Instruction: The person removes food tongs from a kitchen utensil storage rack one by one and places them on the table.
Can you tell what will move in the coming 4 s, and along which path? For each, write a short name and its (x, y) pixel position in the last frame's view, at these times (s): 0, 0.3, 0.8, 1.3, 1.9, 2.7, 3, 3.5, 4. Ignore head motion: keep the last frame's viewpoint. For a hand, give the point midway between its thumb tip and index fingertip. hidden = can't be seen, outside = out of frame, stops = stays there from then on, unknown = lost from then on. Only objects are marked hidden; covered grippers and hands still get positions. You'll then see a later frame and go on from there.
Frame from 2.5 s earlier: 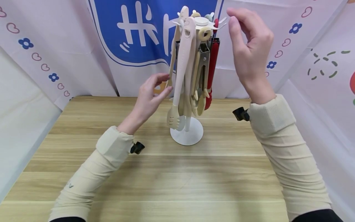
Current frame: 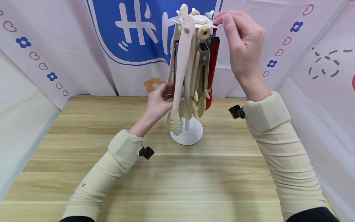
steel tongs with white tips: (175, 77) (172, 79) (167, 80) (164, 76) (158, 75) (148, 85) (144, 88) (141, 95) (142, 103)
left hand: (176, 94) (169, 94) (163, 90) (159, 87) (154, 87) (146, 93) (142, 95) (138, 99) (139, 104)

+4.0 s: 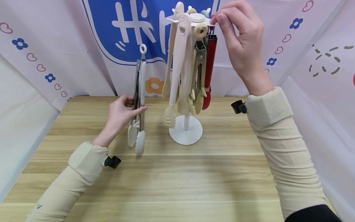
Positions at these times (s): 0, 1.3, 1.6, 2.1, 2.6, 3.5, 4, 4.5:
steel tongs with white tips: (140, 103) (139, 123) (139, 126) (140, 131) (141, 135) stops
left hand: (137, 105) (135, 121) (136, 125) (137, 129) (139, 130) (141, 131) (141, 131) (139, 125)

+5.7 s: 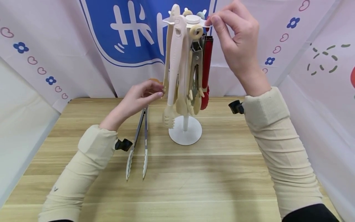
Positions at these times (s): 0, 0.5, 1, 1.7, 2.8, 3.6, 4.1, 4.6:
beige tongs with forked tip: (176, 73) (176, 73) (176, 73) (176, 73) (174, 75) (168, 72) (155, 72) (142, 70)
left hand: (158, 92) (161, 85) (165, 83) (170, 81) (170, 86) (166, 83) (154, 84) (143, 80)

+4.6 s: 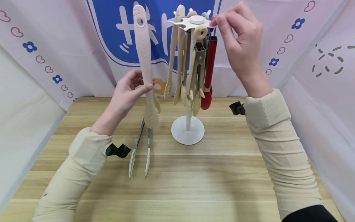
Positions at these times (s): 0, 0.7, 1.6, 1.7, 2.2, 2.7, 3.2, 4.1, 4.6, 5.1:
beige tongs with forked tip: (147, 69) (137, 75) (128, 90) (127, 91) (124, 100) (123, 108) (124, 115) (126, 126) (126, 128) (128, 130)
left hand: (147, 80) (137, 78) (126, 87) (125, 88) (122, 96) (122, 103) (123, 112) (124, 124) (125, 127) (127, 128)

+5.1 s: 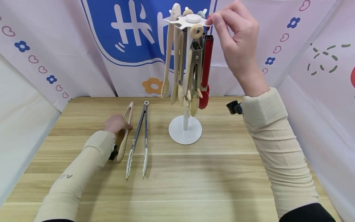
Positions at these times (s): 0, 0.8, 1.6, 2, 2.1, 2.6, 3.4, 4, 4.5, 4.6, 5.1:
beige tongs with forked tip: (124, 130) (125, 131) (127, 111) stops
left hand: (123, 129) (125, 122) (138, 93) (147, 85) (149, 83) (162, 80) (168, 74) (168, 69) (168, 70) (168, 70) (165, 67)

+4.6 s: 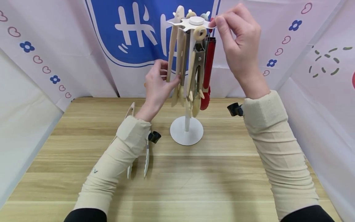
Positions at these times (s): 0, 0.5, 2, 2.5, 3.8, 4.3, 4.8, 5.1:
beige tongs with slotted tip: (175, 57) (172, 54) (145, 60) (134, 70) (110, 87) (104, 97) (101, 106) (101, 113)
left hand: (170, 71) (168, 69) (142, 70) (131, 79) (106, 91) (100, 98) (98, 106) (99, 113)

